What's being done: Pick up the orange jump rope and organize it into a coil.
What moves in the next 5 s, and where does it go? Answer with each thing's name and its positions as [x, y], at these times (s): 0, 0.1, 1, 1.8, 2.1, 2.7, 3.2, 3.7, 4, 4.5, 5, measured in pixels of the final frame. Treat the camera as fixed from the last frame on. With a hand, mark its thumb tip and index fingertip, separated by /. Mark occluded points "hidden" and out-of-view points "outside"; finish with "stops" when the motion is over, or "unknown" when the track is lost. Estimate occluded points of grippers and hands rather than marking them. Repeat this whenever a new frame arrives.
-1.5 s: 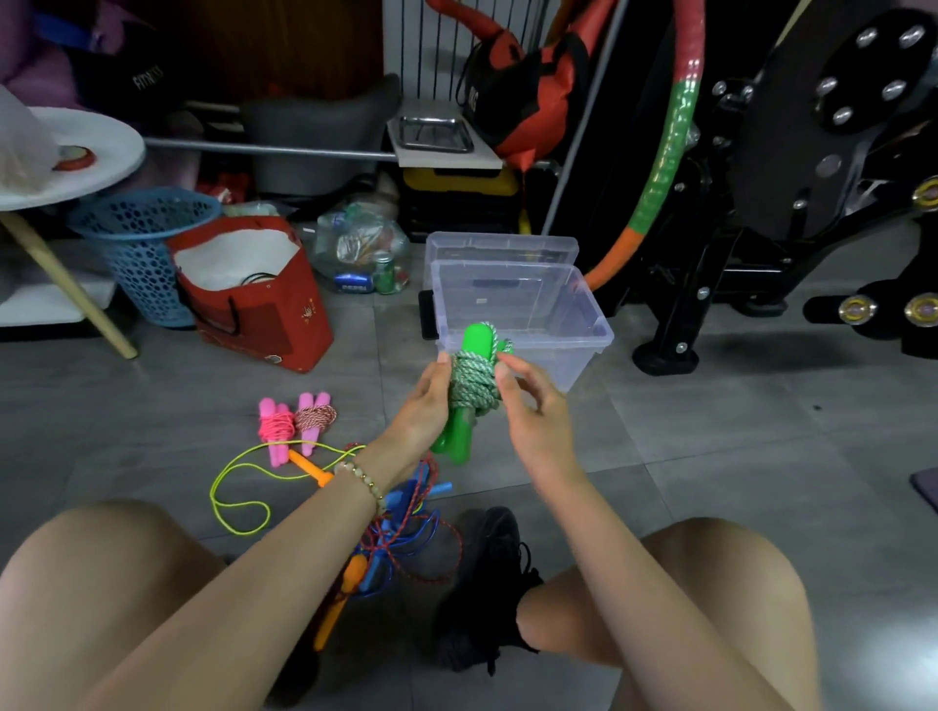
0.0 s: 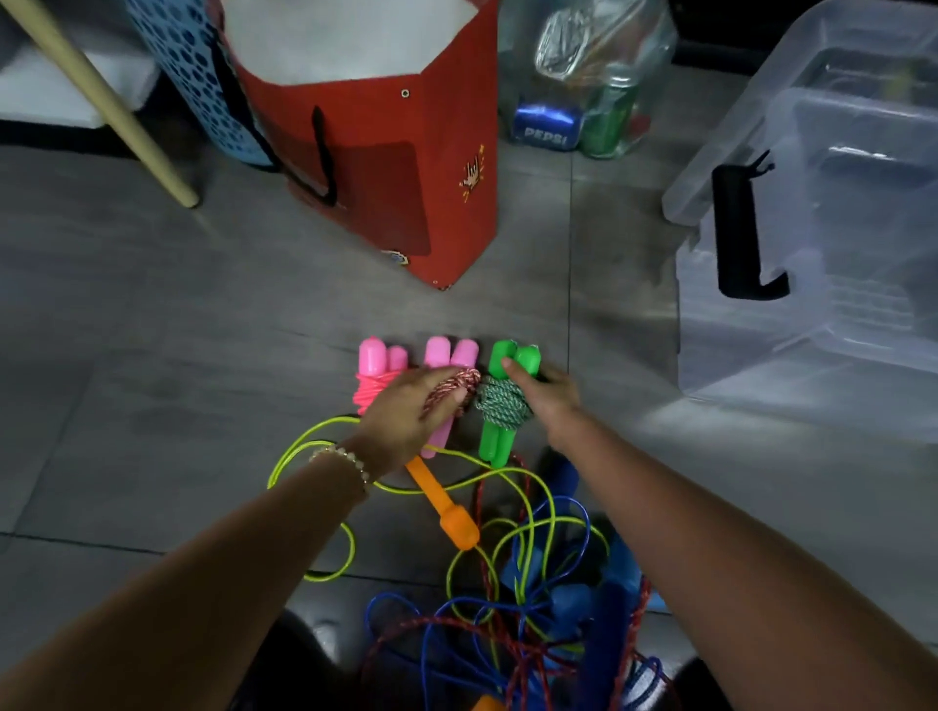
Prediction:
green jump rope: [504, 400] [504, 401] [507, 438] stops
orange-handled jump rope with yellow cord: [446, 509] [446, 509] [439, 541] outside hidden hidden hidden hidden hidden hidden hidden
left hand: [467, 394]/[468, 376] [465, 405]/[462, 377] [392, 612]/[409, 521] unknown
right hand: [502, 360]/[511, 365] [505, 372]/[526, 368] [476, 507]/[502, 496] unknown

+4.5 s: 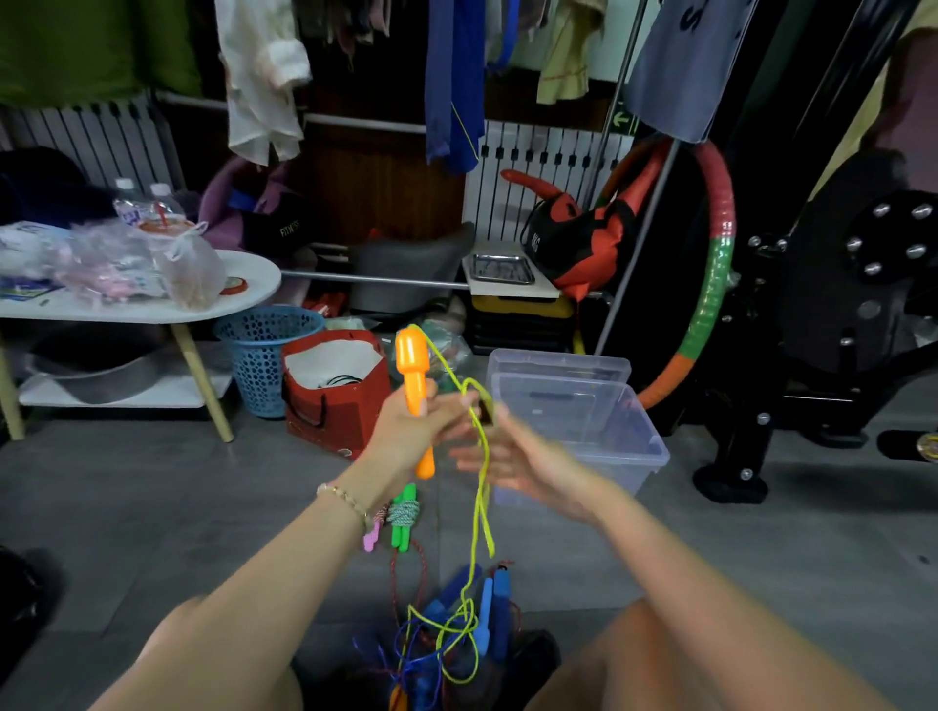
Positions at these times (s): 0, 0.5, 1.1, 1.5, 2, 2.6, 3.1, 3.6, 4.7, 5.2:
orange-handled jump rope with yellow cord: [437, 432] [441, 474] [447, 492] [421, 448] [424, 459] [423, 456] [431, 491] [437, 494] [439, 496] [445, 500]
left hand: [470, 407]/[438, 397] [474, 465]/[447, 454] [475, 477]/[454, 478] [439, 393]/[437, 402] [453, 409]/[430, 416] [442, 394]/[418, 401] [454, 465]/[426, 461] [474, 465]/[446, 475] [455, 420]/[431, 430] [444, 469]/[466, 469]
right hand: [489, 411]/[456, 432] [504, 374]/[479, 387] [508, 369]/[489, 374] [447, 495]/[427, 495] [453, 468]/[430, 477] [463, 441]/[435, 448] [481, 400]/[471, 400] [485, 382]/[475, 372] [465, 437]/[428, 459] [482, 439]/[476, 433]

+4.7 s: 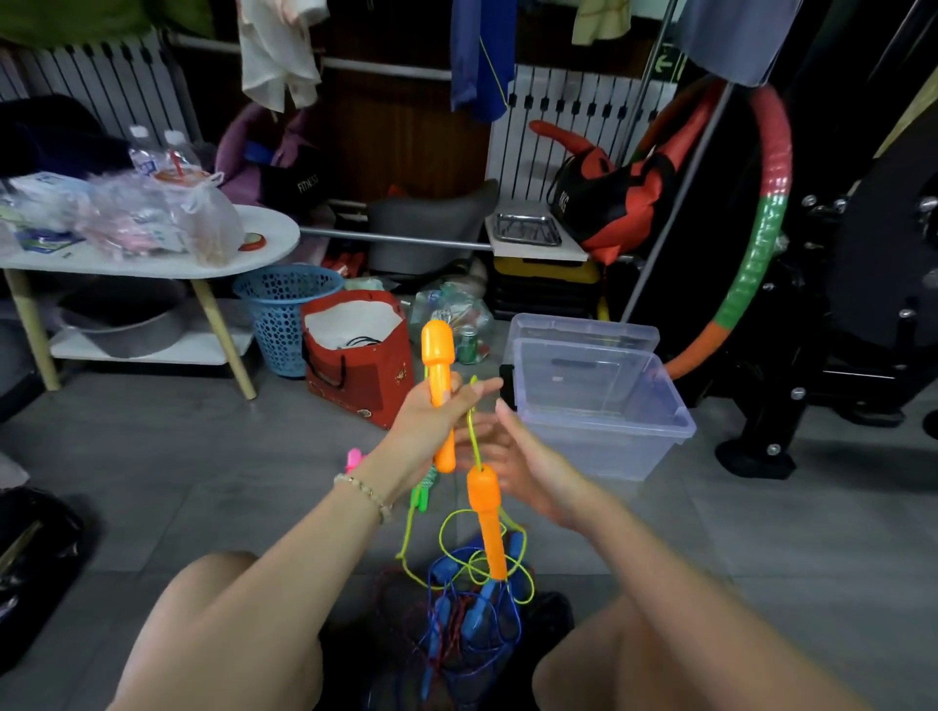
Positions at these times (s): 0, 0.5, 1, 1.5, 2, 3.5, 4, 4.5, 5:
orange-handled jump rope with yellow cord: [463, 462] [469, 465] [478, 468] [489, 471] [491, 457] [495, 459] [492, 454] [483, 420] [458, 413]
left hand: [481, 384]/[457, 393] [469, 434]/[491, 435] [500, 447]/[513, 439] [516, 453]/[528, 458] [517, 480]/[497, 458] [521, 467]/[513, 476] [517, 463]/[509, 464] [500, 409]/[500, 426] [476, 413]/[464, 421]
right hand: [492, 402]/[452, 423] [509, 405]/[503, 398] [499, 403]/[494, 398] [483, 398]/[484, 382] [486, 392]/[491, 377] [487, 412]/[497, 380] [485, 409]/[497, 378] [512, 419]/[458, 452] [537, 440]/[528, 440]

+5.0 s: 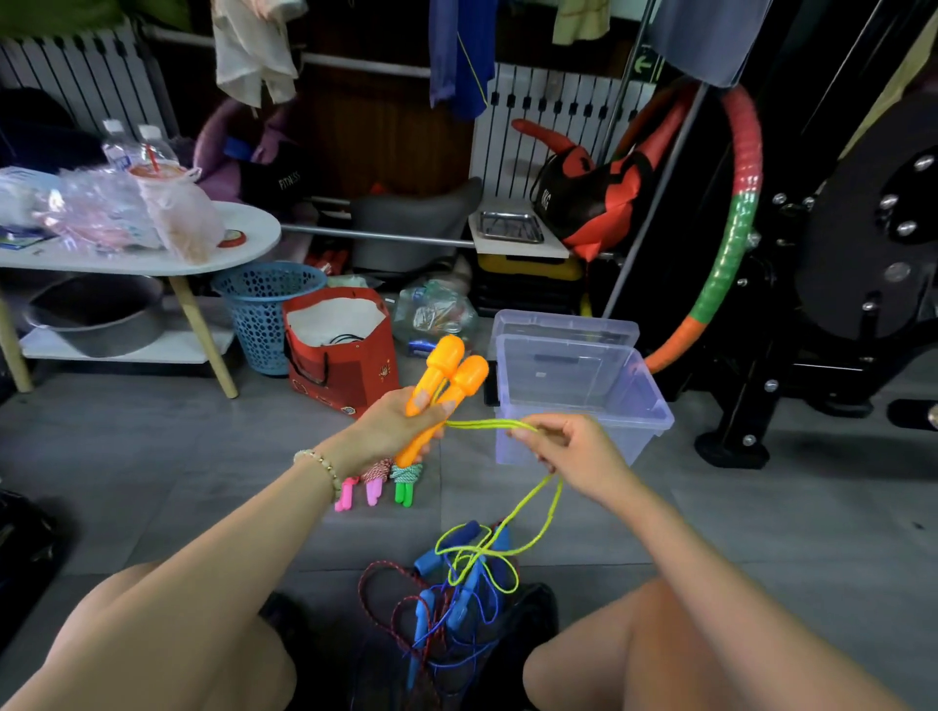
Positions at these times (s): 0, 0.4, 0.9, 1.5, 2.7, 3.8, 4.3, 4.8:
orange-handled jump rope with yellow cord: [437, 405] [482, 444] [481, 459] [457, 411] [483, 451] [435, 397] [484, 459] [478, 446]
left hand: [454, 405]/[442, 413] [483, 463]/[463, 454] [488, 474]/[458, 463] [470, 399]/[462, 432] [499, 466]/[475, 449] [451, 383]/[437, 395] [501, 472]/[486, 445] [498, 426]/[475, 454]
right hand: [514, 430]/[505, 431] [481, 411]/[476, 404] [473, 417]/[468, 413] [492, 390]/[470, 436] [487, 398]/[478, 394] [491, 455]/[476, 458] [473, 434]/[491, 439] [518, 370]/[463, 407]

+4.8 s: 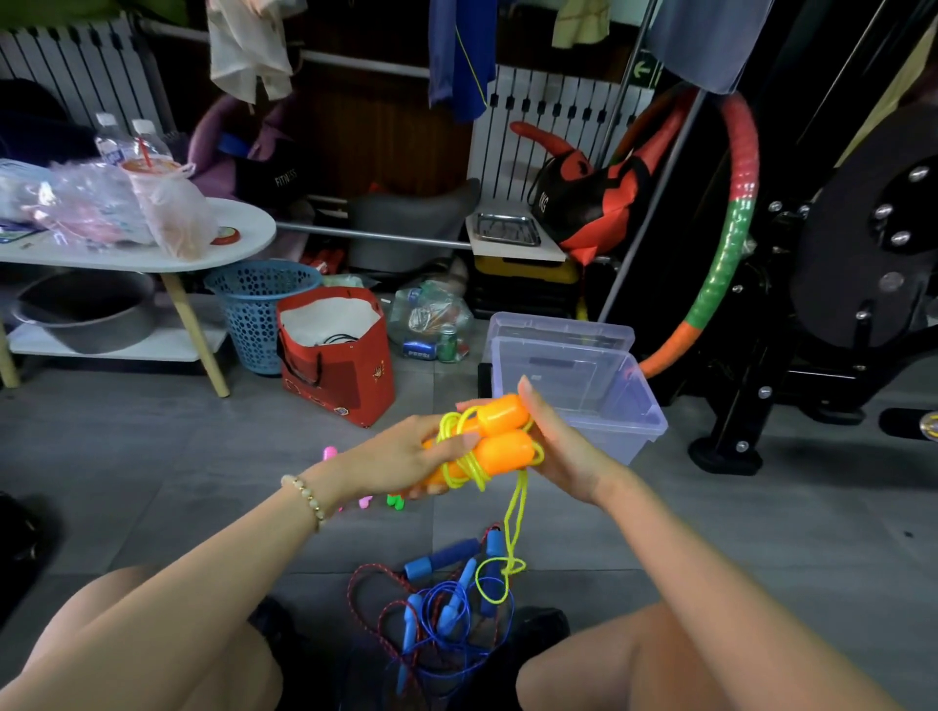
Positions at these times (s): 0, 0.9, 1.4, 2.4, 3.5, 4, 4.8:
orange-handled jump rope with yellow cord: [469, 452] [451, 414] [463, 443] [474, 460] [471, 480] [465, 478] [415, 416]
left hand: [489, 432]/[466, 459] [453, 392]/[451, 399] [470, 438]/[461, 431] [476, 432]/[472, 468] [501, 488]/[473, 471] [483, 457]/[456, 493] [417, 389]/[411, 404]
right hand: [511, 375]/[454, 411] [476, 427]/[471, 442] [484, 415]/[482, 427] [529, 378]/[455, 418] [456, 455]/[474, 448] [488, 386]/[444, 432] [475, 484]/[460, 476]

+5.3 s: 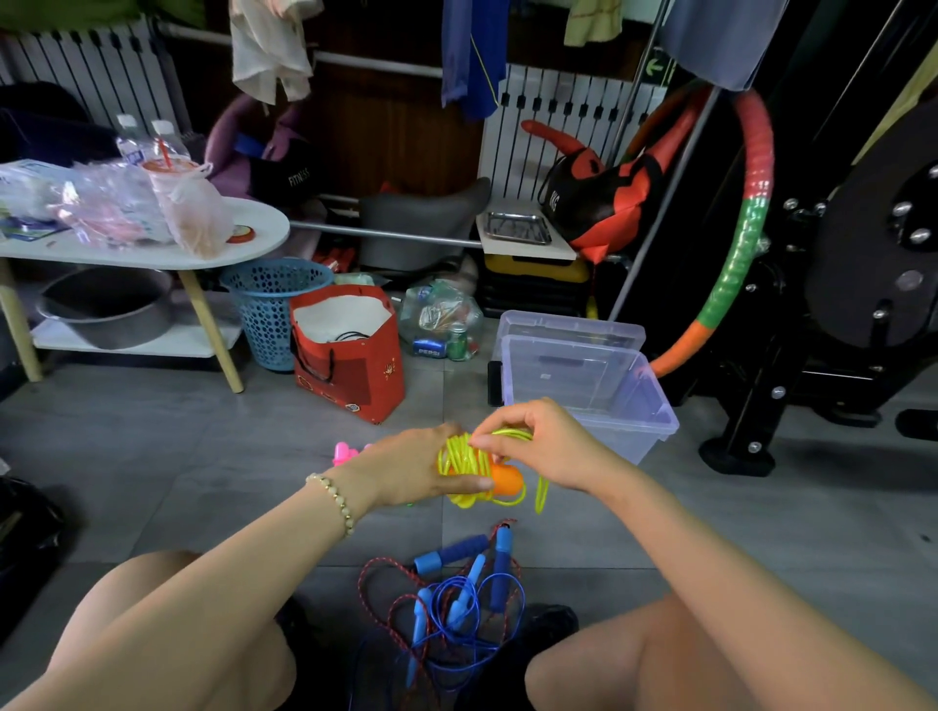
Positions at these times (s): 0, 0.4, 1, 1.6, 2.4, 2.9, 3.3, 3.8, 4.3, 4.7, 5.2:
orange-handled jump rope with yellow cord: [469, 469] [475, 498] [450, 429] [454, 414] [461, 415] [448, 405] [451, 415] [450, 427] [458, 435] [445, 428] [445, 432]
left hand: [493, 481]/[471, 452] [493, 496]/[474, 497] [444, 398]/[468, 446] [448, 383]/[461, 408] [459, 377]/[486, 407] [458, 369]/[457, 401] [447, 378]/[462, 420] [458, 396]/[459, 410] [465, 414]/[457, 432] [444, 400]/[445, 422] [444, 408]/[441, 429]
right hand: [471, 441]/[469, 444] [464, 451]/[480, 450] [492, 418]/[475, 440] [480, 421]/[481, 419] [491, 405]/[494, 381] [479, 406]/[477, 401] [475, 409]/[471, 389] [477, 418]/[475, 414] [491, 414]/[491, 408] [458, 429]/[459, 405] [462, 423]/[463, 407]

